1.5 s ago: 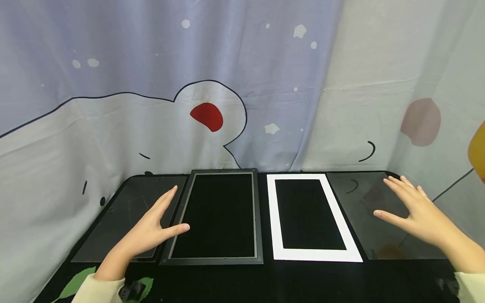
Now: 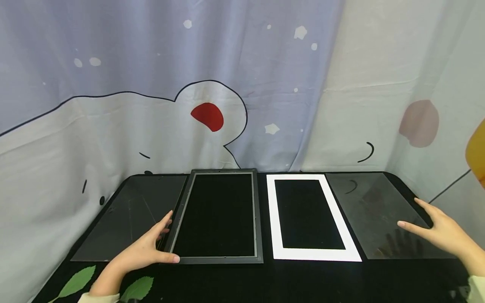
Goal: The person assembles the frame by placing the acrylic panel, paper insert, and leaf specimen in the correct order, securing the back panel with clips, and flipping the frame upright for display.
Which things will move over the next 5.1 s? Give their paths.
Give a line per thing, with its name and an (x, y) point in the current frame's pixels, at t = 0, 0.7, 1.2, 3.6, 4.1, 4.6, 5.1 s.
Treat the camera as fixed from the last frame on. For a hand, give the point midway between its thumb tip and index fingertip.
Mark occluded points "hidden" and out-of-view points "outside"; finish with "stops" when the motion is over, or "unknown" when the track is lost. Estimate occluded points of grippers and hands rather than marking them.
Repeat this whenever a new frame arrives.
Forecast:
clear acrylic sheet: (377, 211) (377, 211) (377, 211) hidden hidden hidden (390, 202)
left hand: (175, 229) (175, 236) (173, 240) (173, 242) unknown
right hand: (404, 207) (407, 213) (412, 218) unknown

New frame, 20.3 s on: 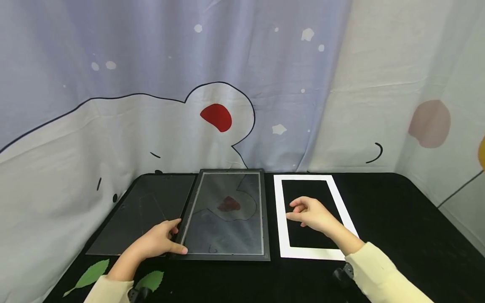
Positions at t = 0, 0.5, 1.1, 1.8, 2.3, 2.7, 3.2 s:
left hand: (183, 232) (179, 237) (180, 241) stops
right hand: (285, 210) (326, 203) (344, 211) (344, 218) stops

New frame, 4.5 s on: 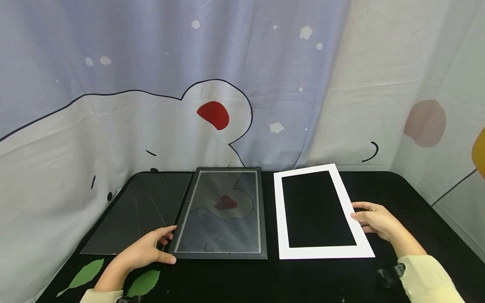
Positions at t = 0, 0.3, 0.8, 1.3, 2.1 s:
white paper mat insert: (315, 210) (318, 206) (310, 198) (292, 195) (265, 191)
right hand: (346, 210) (348, 208) (341, 202) (324, 197) (297, 193)

